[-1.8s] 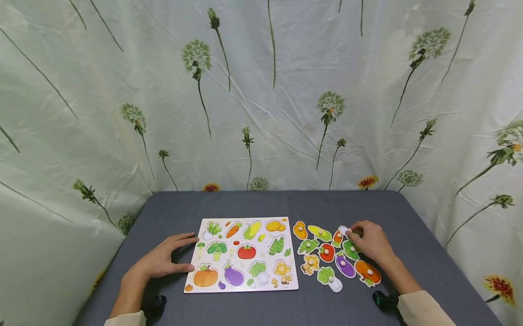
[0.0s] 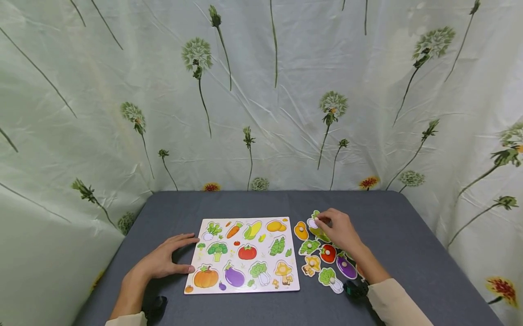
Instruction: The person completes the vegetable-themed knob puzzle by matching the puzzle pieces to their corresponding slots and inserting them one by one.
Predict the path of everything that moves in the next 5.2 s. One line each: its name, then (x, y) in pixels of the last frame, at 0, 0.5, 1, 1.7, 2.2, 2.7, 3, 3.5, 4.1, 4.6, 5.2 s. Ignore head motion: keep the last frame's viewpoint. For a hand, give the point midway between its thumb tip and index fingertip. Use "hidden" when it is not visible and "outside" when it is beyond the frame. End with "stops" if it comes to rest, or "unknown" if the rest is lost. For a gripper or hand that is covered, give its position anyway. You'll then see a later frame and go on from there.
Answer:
white radish puzzle piece: (314, 220) (288, 217) (265, 219) (237, 222) (223, 227) (213, 231) stops
right hand: (314, 223) (286, 221) (263, 221) (234, 225) (219, 229) (210, 233) (206, 234) (206, 233) (213, 231) (227, 228) (255, 225)

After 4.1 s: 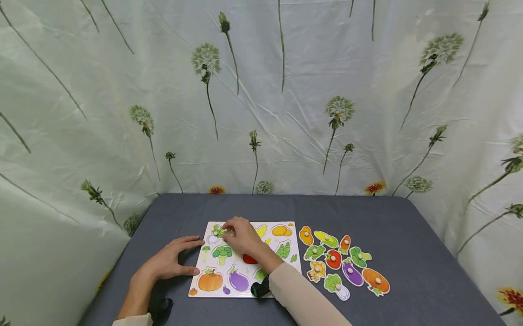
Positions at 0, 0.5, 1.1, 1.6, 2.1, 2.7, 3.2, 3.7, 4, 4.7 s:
right hand: (218, 234) (232, 231) (260, 228) (296, 228) (326, 231) (345, 238) (352, 243) (350, 246) (345, 245) (344, 243)

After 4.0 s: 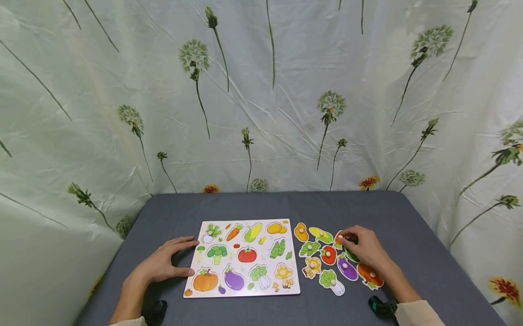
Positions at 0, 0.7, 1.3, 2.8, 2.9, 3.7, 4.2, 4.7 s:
orange carrot puzzle piece: (338, 239) (338, 240) (332, 233) (279, 227) (274, 227) (253, 226) (240, 229) (233, 233)
right hand: (339, 240) (339, 239) (334, 238) (272, 231) (268, 231) (245, 231) (236, 231) (231, 236)

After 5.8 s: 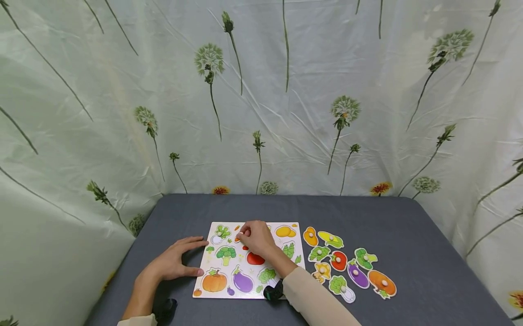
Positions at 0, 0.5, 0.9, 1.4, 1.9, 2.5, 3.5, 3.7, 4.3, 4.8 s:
right hand: (235, 236) (236, 236) (235, 237) (239, 237) (262, 236) (291, 237) (326, 239) (328, 240) stops

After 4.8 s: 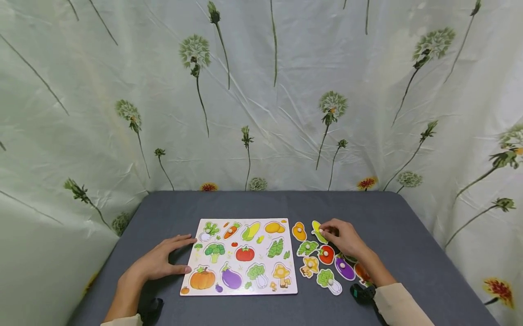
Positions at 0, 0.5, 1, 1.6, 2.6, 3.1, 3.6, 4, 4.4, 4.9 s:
yellow corn puzzle piece: (320, 232) (315, 228) (299, 225) (276, 226) (253, 229) (248, 232) stops
right hand: (319, 233) (315, 230) (299, 227) (273, 228) (250, 229) (246, 231) stops

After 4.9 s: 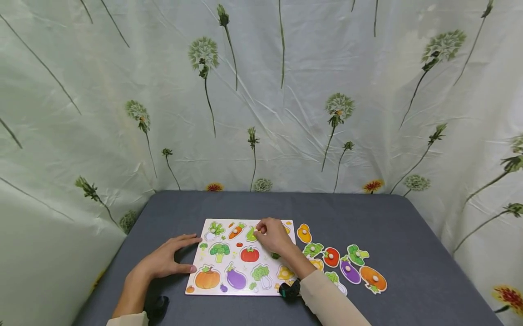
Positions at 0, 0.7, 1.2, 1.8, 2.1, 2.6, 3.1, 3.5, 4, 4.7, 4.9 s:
orange-yellow potato puzzle piece: (304, 233) (304, 233) (304, 233) (304, 233) (304, 233) (304, 233) (304, 234) (303, 234) (304, 232) (294, 229) (290, 228)
right hand: (253, 234) (253, 233) (254, 236) (266, 235) (284, 234) (303, 232) (302, 233) (301, 234) (302, 232) (292, 231) (288, 230)

